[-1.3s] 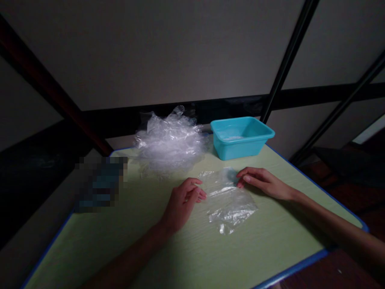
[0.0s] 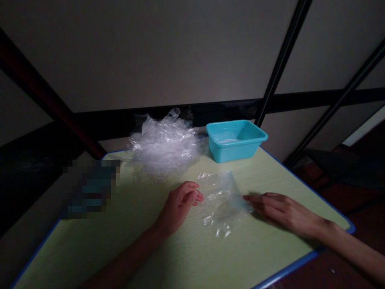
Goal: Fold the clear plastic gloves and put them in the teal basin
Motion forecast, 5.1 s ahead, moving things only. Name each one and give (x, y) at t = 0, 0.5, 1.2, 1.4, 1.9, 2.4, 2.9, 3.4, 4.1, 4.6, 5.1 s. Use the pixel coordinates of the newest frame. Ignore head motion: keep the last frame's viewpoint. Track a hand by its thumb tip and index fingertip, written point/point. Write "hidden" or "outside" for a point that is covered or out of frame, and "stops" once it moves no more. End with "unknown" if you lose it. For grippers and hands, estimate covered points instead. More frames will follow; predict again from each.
clear plastic glove: (222, 201) (223, 200) (216, 185) (216, 184) (214, 184) (213, 187) stops
left hand: (199, 191)/(200, 190) (198, 192)/(200, 191) (199, 193)/(199, 185) (198, 191)/(197, 184) (198, 187)/(193, 182) (191, 182)/(188, 178) (219, 221)/(225, 192) (238, 234)/(234, 194) unknown
right hand: (261, 213)/(251, 214) (248, 201)/(239, 199) (236, 182)/(239, 180) (233, 179)/(234, 172) (230, 175)/(230, 170) (228, 178)/(224, 168) (243, 191)/(233, 196) (245, 191)/(234, 198) (244, 190)/(236, 196) (243, 190)/(238, 198) (243, 190)/(234, 196)

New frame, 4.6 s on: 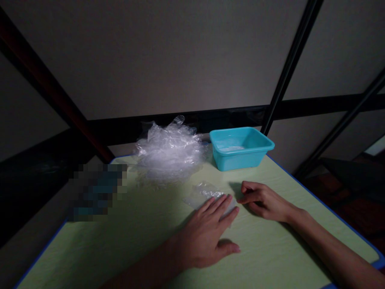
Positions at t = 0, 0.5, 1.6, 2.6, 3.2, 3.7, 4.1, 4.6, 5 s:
right hand: (247, 202)/(241, 211) (247, 203)/(238, 208) (237, 189)/(230, 189) (232, 188)/(225, 188) (245, 197)/(242, 206) (245, 204)/(238, 207) (240, 208)/(249, 218) (239, 207)/(254, 217) (240, 207)/(252, 219)

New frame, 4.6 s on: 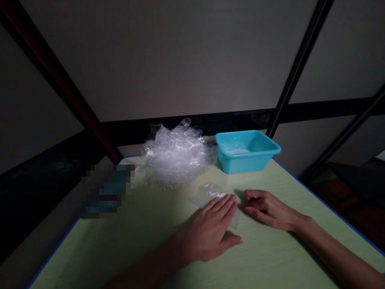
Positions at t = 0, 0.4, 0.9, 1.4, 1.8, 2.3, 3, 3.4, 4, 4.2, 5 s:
clear plastic glove: (216, 197) (222, 204) (225, 206) (216, 209) (216, 207) (217, 207) (219, 208) stops
left hand: (242, 241)/(238, 204) (212, 203)/(214, 183) (212, 207)/(217, 193) (195, 209)/(202, 206) (212, 236)/(221, 237) (211, 242)/(221, 232) (216, 253)/(225, 233) (220, 262)/(227, 238) (221, 262)/(226, 239) (221, 262)/(227, 240) (214, 248)/(224, 230)
right hand: (245, 209)/(260, 220) (246, 209)/(258, 221) (250, 199)/(244, 207) (246, 223)/(244, 230) (238, 227)/(241, 231) (239, 225)/(235, 227) (246, 230)/(242, 232) (243, 227)/(247, 234) (244, 223)/(247, 230) (244, 225)/(248, 233) (243, 225)/(241, 227)

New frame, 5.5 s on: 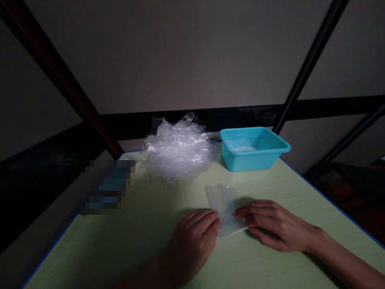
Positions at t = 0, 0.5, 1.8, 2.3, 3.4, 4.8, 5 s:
clear plastic glove: (225, 210) (228, 213) (219, 198) (219, 199) (220, 202) (229, 200) (230, 200)
left hand: (218, 227)/(225, 224) (217, 229)/(227, 226) (214, 205)/(207, 181) (208, 208)/(210, 190) (218, 225)/(223, 197) (220, 202)/(221, 209) (222, 203)/(223, 208)
right hand: (252, 231)/(243, 231) (248, 240)/(232, 227) (217, 226)/(214, 190) (216, 233)/(214, 193) (218, 230)/(216, 192) (234, 190)/(236, 184) (233, 189)/(235, 180)

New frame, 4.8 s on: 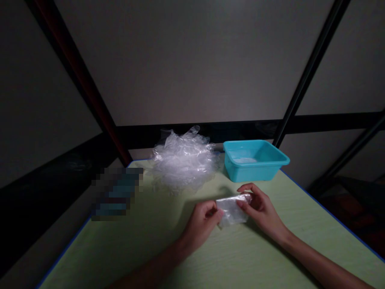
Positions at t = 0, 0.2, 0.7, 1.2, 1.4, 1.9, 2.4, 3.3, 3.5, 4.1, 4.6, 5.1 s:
clear plastic glove: (233, 210) (234, 209) (231, 200) (236, 195) (241, 188) (259, 165) (264, 148) (256, 158) (254, 158) (249, 163) stops
left hand: (225, 211)/(225, 218) (226, 212)/(227, 217) (224, 207)/(222, 215) (230, 203)/(231, 207) (222, 177)/(223, 181) (232, 157)/(226, 161) (236, 166)/(235, 167) stops
right hand: (238, 199)/(240, 194) (237, 198)/(239, 190) (239, 202)/(237, 194) (242, 196)/(238, 187) (246, 191)/(242, 182) (266, 168)/(262, 163) (268, 149)/(265, 147) (256, 152)/(253, 153) (255, 152)/(252, 153) (258, 161)/(250, 154) (252, 167)/(246, 161) (255, 164)/(251, 163)

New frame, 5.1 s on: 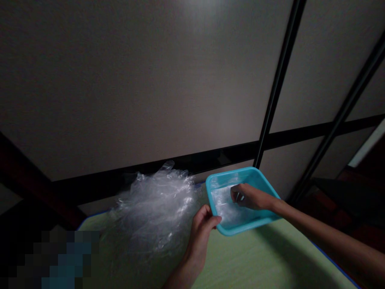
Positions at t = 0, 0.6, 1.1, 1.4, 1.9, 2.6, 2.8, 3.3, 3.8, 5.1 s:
teal plastic basin: (242, 201) (239, 196) (239, 196) (238, 190) stops
clear plastic glove: hidden hidden hidden hidden hidden hidden (142, 225) (131, 263) hidden outside
left hand: (219, 217)/(217, 218) (217, 211)/(215, 214) (215, 203)/(212, 207) (214, 205)/(213, 207) (160, 222)/(162, 214) (148, 233)/(154, 231) (148, 230)/(152, 230) (135, 228)/(129, 232) outside outside
right hand: (241, 202)/(236, 203) (232, 207)/(228, 208) (234, 212)/(240, 217) (235, 202)/(238, 206) (215, 235)/(206, 231) (209, 265)/(202, 268) (209, 265)/(202, 270) (206, 262)/(200, 248) outside/(200, 236) unknown

